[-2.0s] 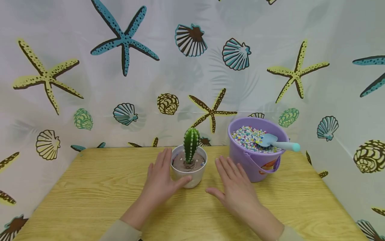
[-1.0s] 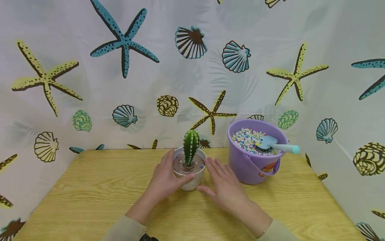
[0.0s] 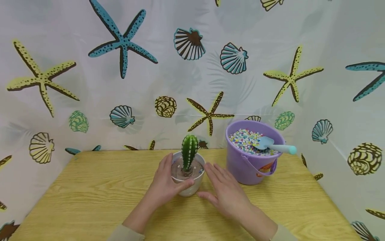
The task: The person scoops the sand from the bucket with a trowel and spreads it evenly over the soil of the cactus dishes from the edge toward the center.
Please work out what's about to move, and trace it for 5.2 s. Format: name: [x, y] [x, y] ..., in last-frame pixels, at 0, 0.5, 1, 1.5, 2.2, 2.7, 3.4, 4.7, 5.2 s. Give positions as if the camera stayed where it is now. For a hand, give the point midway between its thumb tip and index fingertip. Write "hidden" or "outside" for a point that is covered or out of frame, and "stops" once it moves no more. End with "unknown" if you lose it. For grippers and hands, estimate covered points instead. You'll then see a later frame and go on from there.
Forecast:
right hand: [192, 172] [203, 170] [223, 156] [245, 143] [255, 139] [258, 139] [262, 148] [265, 143] [265, 142]

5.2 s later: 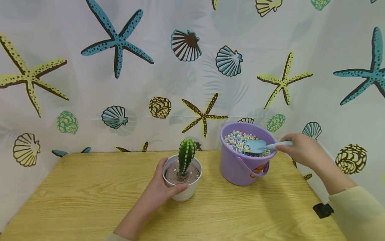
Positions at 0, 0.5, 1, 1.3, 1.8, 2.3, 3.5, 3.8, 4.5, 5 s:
light blue plastic trowel: [268, 147] [264, 146] [256, 144] [255, 144] [252, 144] [253, 145] [256, 141] stops
right hand: [259, 143] [253, 143] [246, 143] [245, 143] [242, 143] [243, 144] [246, 141] [248, 140] stops

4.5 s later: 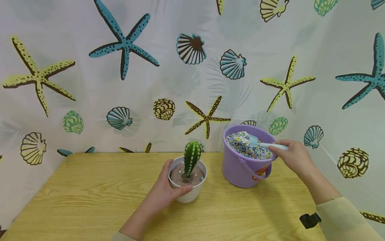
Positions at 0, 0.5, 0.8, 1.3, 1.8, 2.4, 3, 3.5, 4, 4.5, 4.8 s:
light blue plastic trowel: [260, 144] [261, 145] [261, 144] [259, 144] [253, 146] [243, 153] [235, 161] [231, 165] [227, 168] [224, 170] [224, 169]
right hand: [252, 144] [252, 144] [253, 144] [251, 143] [247, 146] [240, 152] [232, 160] [228, 163] [224, 165] [221, 166] [221, 165]

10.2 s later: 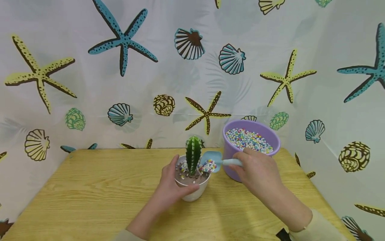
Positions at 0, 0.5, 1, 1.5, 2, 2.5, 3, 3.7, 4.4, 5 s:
light blue plastic trowel: [222, 162] [222, 161] [223, 162] [223, 162] [224, 162] [224, 162] [227, 163] [246, 152] [268, 139] [274, 139]
right hand: [218, 160] [218, 160] [218, 160] [219, 161] [221, 163] [222, 164] [225, 163] [243, 154] [261, 140] [264, 139]

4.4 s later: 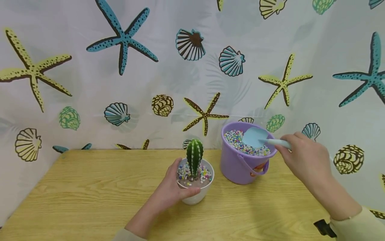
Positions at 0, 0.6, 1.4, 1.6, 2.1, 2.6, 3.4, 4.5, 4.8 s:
light blue plastic trowel: [267, 141] [273, 141] [278, 140] [280, 139] [276, 141] [274, 145] [265, 148] [262, 147] [260, 147]
right hand: [260, 142] [262, 141] [267, 137] [268, 136] [264, 137] [264, 142] [253, 143] [251, 143] [250, 144]

